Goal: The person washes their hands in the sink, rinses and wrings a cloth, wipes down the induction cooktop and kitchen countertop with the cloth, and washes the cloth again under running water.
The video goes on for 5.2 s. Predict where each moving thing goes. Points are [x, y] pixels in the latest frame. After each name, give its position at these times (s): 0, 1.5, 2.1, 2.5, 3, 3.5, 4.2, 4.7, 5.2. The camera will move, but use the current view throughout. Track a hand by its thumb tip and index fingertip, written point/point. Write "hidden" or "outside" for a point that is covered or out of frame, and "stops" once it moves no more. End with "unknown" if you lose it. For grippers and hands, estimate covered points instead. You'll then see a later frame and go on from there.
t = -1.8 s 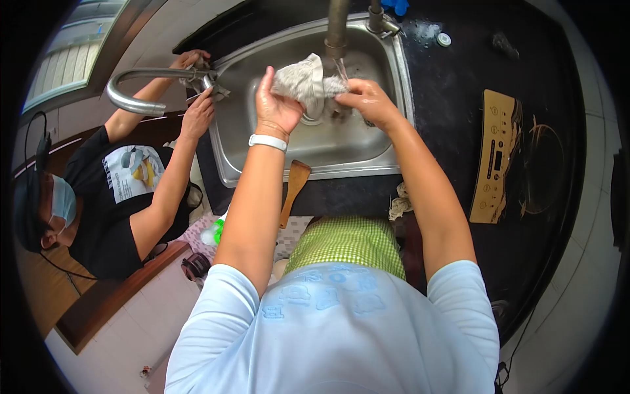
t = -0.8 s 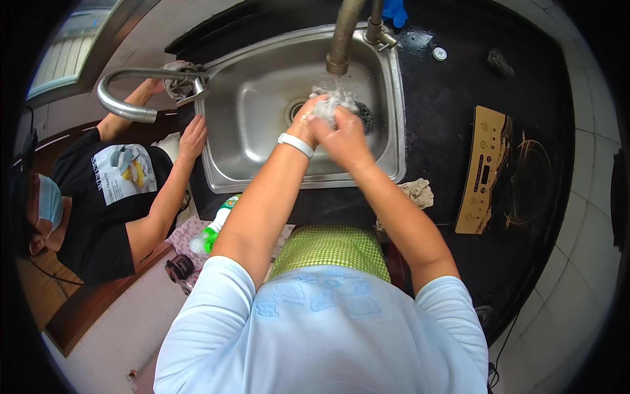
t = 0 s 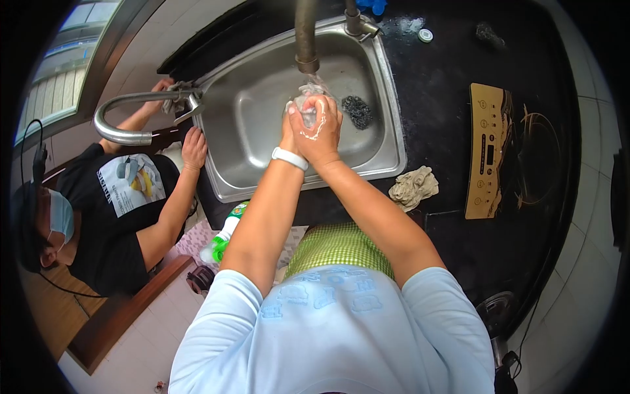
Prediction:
white cleaning cloth: [311, 100] [312, 120] [307, 126] [327, 92] [302, 102] [316, 110] [303, 124] [300, 110] [315, 116]
left hand: [299, 94]/[312, 93] [318, 112]/[320, 109] [277, 101]/[281, 100] [293, 103]/[294, 104] [327, 89]/[326, 90] [315, 102]/[320, 94] [302, 95]/[317, 97] [291, 96]/[307, 92] [302, 98]/[322, 92]
right hand: [296, 104]/[310, 98] [316, 101]/[305, 103] [326, 133]/[327, 125] [327, 78]/[323, 71] [311, 146]/[289, 128] [347, 91]/[338, 79] [305, 137]/[305, 110] [307, 102]/[301, 95] [314, 86]/[308, 79]

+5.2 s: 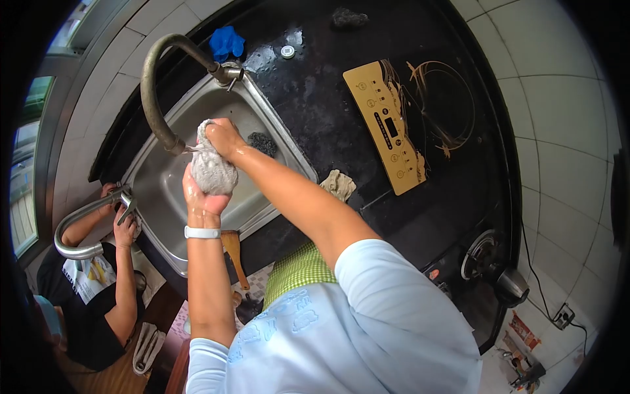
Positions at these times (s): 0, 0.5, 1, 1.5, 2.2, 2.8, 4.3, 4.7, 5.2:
white cleaning cloth: [212, 165] [197, 161] [213, 170] [211, 164] [203, 164] [208, 161] [193, 156] [207, 170] [217, 159]
left hand: [194, 154]/[209, 142] [197, 159]/[197, 152] [213, 171]/[213, 169] [184, 165]/[189, 162] [201, 150]/[211, 151] [210, 160]/[218, 157] [192, 153]/[207, 145] [191, 159]/[206, 150] [209, 159]/[230, 146]
right hand: [202, 140]/[196, 136] [202, 147]/[199, 145] [218, 146]/[208, 154] [230, 133]/[219, 133] [203, 158]/[209, 152] [207, 160]/[208, 148] [194, 172]/[203, 153] [215, 135]/[215, 136] [202, 167]/[215, 155]

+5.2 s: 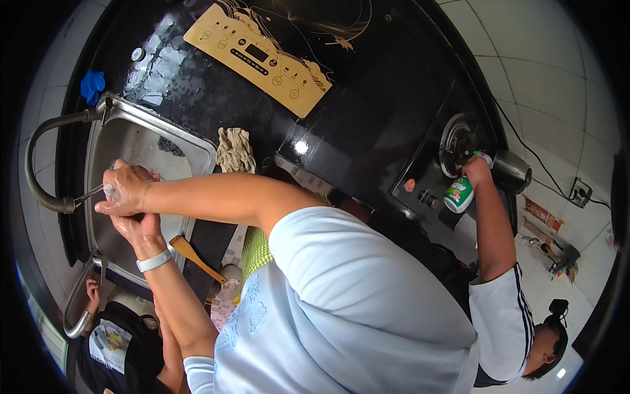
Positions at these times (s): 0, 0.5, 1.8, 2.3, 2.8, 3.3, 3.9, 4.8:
white cleaning cloth: [111, 190] [101, 210] [140, 240] [140, 239] [135, 234] [141, 234] [137, 228] [145, 230]
left hand: [104, 195]/[116, 171] [105, 195]/[104, 189] [126, 247]/[124, 231] [127, 245]/[126, 229] [123, 240]/[121, 231] [130, 242]/[129, 228] [125, 237]/[126, 221] [132, 240]/[134, 222]
right hand: [103, 207]/[110, 187] [104, 170]/[110, 184] [91, 125]/[94, 139] [94, 129]/[90, 133] [92, 126]/[91, 129] [89, 129]/[88, 134] [89, 126]/[93, 138] [101, 135]/[110, 145]

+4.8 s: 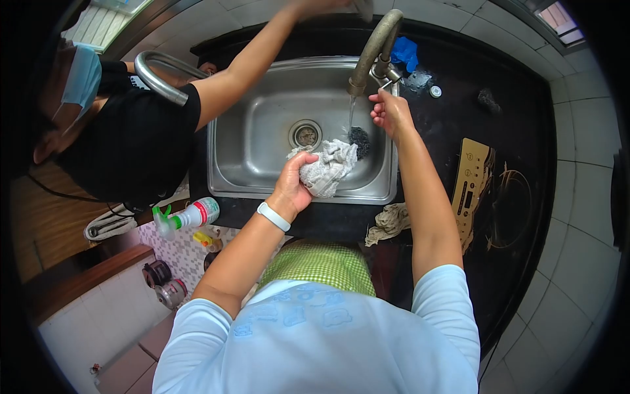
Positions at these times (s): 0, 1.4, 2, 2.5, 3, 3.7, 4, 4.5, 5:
white cleaning cloth: [328, 166] [345, 175] [431, 310] [509, 299] [514, 213] [497, 234] [510, 206] [492, 209] [502, 233]
black and gold induction cooktop: [496, 204] [496, 204] [496, 204] [496, 204] [486, 204] [486, 207] [481, 203] [483, 209] [466, 218]
left hand: [314, 154]/[325, 149] [336, 158]/[344, 153] [410, 273]/[411, 283] [466, 183]/[468, 173] [468, 151]/[472, 137] [473, 140]/[470, 137] [469, 141]/[467, 137] [472, 146]/[474, 138] [470, 157]/[469, 152]
right hand: [381, 86]/[372, 96] [363, 172]/[360, 164] [454, 318]/[459, 298] [528, 313]/[540, 302] [527, 192]/[539, 190] [494, 232]/[504, 221] [521, 192]/[530, 184] [496, 185]/[500, 172] [519, 222]/[527, 212]

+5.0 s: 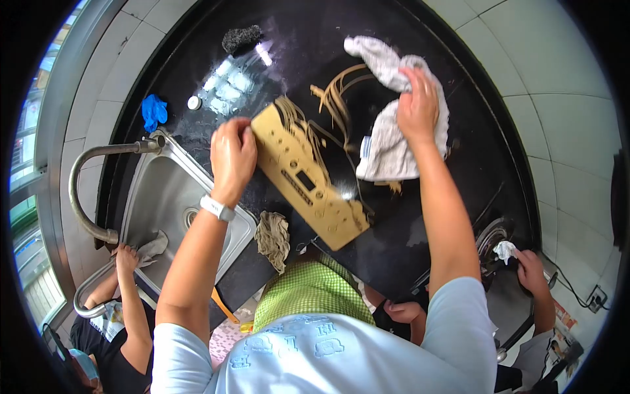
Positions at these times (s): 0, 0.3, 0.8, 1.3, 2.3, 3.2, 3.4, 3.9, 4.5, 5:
white cleaning cloth: [402, 116] [407, 131] [439, 83] [544, 141] [419, 45] [488, 127] [467, 108] [386, 18] [498, 138] [436, 49]
black and gold induction cooktop: [349, 146] [351, 164] [355, 153] stops
left hand: [247, 119]/[245, 113] [247, 155]/[245, 151] [239, 136]/[229, 103] [242, 148]/[238, 95] [250, 144]/[240, 95] [251, 145]/[240, 95] [250, 145]/[240, 95] [251, 143]/[241, 93] [251, 144]/[240, 94] [246, 140]/[241, 93]
right hand: [409, 80]/[404, 58] [416, 110]/[405, 90] [483, 80]/[487, 69] [573, 144]/[575, 130] [429, 33]/[447, 36] [500, 137]/[516, 136] [480, 118]/[495, 115] [401, 23]/[402, 12] [505, 137]/[508, 129] [464, 67]/[465, 55]

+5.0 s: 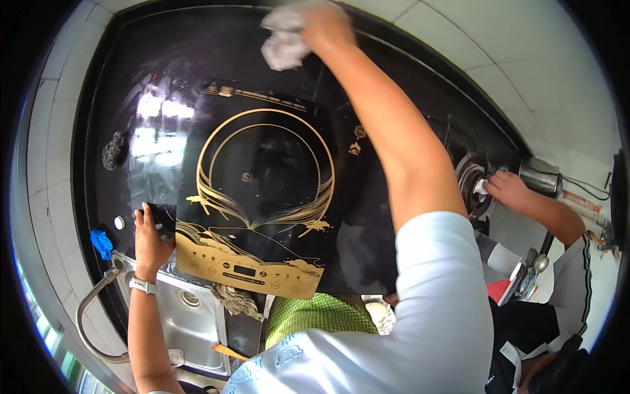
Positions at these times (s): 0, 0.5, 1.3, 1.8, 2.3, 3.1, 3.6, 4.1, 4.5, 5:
white cleaning cloth: [288, 34] [424, 77] [338, 31] [416, 59] [412, 55] [406, 47] [277, 3] [365, 32] [420, 65] [474, 111]
right hand: [330, 32]/[325, 17] [436, 78]/[445, 67] [394, 18]/[385, 13] [444, 53]/[436, 46] outside [413, 27]/[398, 20] outside outside [448, 60]/[433, 49] [484, 93]/[472, 92]

